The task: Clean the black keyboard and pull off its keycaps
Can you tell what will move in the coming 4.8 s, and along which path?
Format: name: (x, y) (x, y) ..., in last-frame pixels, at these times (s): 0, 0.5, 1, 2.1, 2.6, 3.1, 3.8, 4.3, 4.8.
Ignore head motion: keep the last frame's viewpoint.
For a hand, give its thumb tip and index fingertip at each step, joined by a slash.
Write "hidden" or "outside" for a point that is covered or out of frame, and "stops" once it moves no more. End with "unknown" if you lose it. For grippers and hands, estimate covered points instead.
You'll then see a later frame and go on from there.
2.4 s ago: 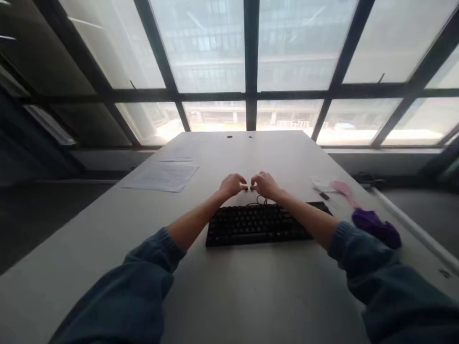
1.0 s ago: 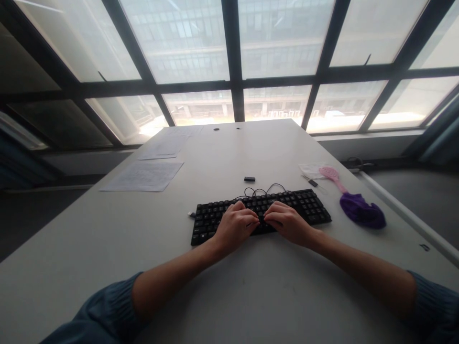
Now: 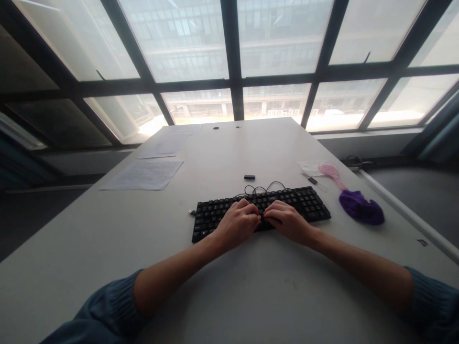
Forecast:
long black keycap: (250, 177) (250, 177) (250, 177) (250, 177) (250, 177) (246, 175) (273, 213) stops
left hand: (261, 220)/(260, 224) (262, 222)/(258, 227) (262, 222)/(259, 227) (261, 221)/(258, 227) (261, 219)/(258, 223) (261, 223)/(259, 227) (266, 222)/(273, 213) (269, 227)/(276, 214) (269, 226)/(276, 213)
right hand: (266, 218)/(264, 223) (269, 213)/(265, 216) (268, 219)/(263, 224) (264, 221)/(270, 224) (259, 183)/(257, 184) (250, 176)/(249, 177) (281, 214)/(276, 219) (282, 212)/(274, 218) (282, 211)/(274, 215)

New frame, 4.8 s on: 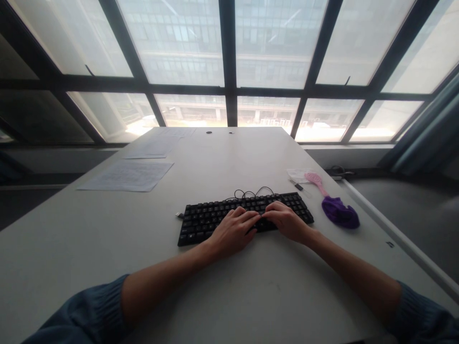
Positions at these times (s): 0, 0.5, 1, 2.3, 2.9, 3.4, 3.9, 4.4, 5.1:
left hand: (257, 230)/(264, 217) (258, 230)/(265, 219) (257, 231)/(264, 219) (255, 225)/(264, 215) (257, 229)/(264, 219) (257, 230)/(264, 220) (253, 229)/(263, 219) (222, 217)/(230, 202) (178, 231)/(180, 217)
right hand: (270, 215)/(262, 219) (268, 218)/(263, 223) (270, 217)/(263, 224) (270, 213)/(265, 218) (273, 218)/(265, 223) (273, 217)/(267, 224) (271, 219)/(265, 223) (281, 205)/(273, 201) (301, 199)/(300, 195)

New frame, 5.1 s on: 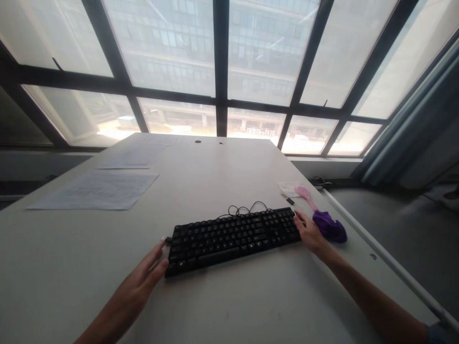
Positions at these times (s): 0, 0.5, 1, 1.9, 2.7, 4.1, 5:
black keyboard: (238, 239) (230, 222) (237, 205) (249, 205) stops
purple cloth: (330, 226) (330, 226) (330, 226) (200, 293) (320, 245) (345, 226) (345, 235)
left hand: (163, 259)/(165, 240) (171, 225)/(174, 217) (192, 214)/(186, 201) (198, 211)/(188, 198) (121, 223)/(135, 212) (198, 283)/(206, 265) (228, 277)/(232, 247)
right hand: (294, 215)/(292, 209) (280, 205)/(279, 200) (287, 198)/(288, 188) (200, 327)/(195, 295) (314, 251)/(309, 244) (348, 228)/(340, 216) (262, 238)/(255, 226)

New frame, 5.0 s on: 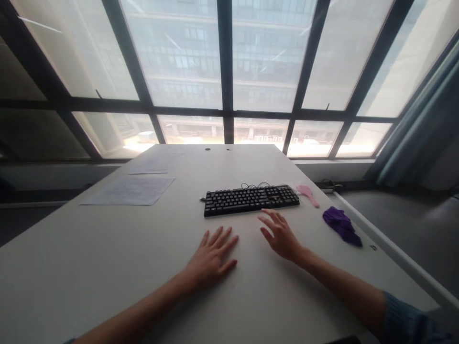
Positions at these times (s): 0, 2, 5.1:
black keyboard: (252, 200) (235, 202) (236, 200)
left hand: (234, 260)/(237, 236) (196, 192)/(199, 195) (224, 196)/(242, 198)
right hand: (263, 228)/(257, 218) (275, 189)/(280, 190) (226, 216)/(225, 196)

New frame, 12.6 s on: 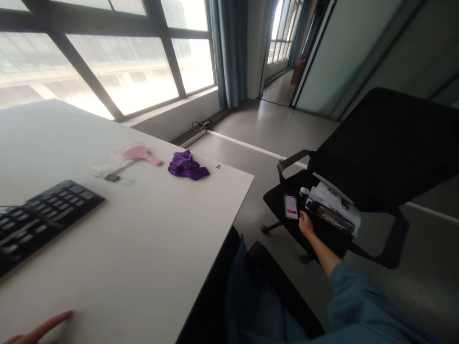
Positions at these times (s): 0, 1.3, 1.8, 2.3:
right hand: (301, 217)/(299, 211) (195, 171)/(189, 158) outside outside

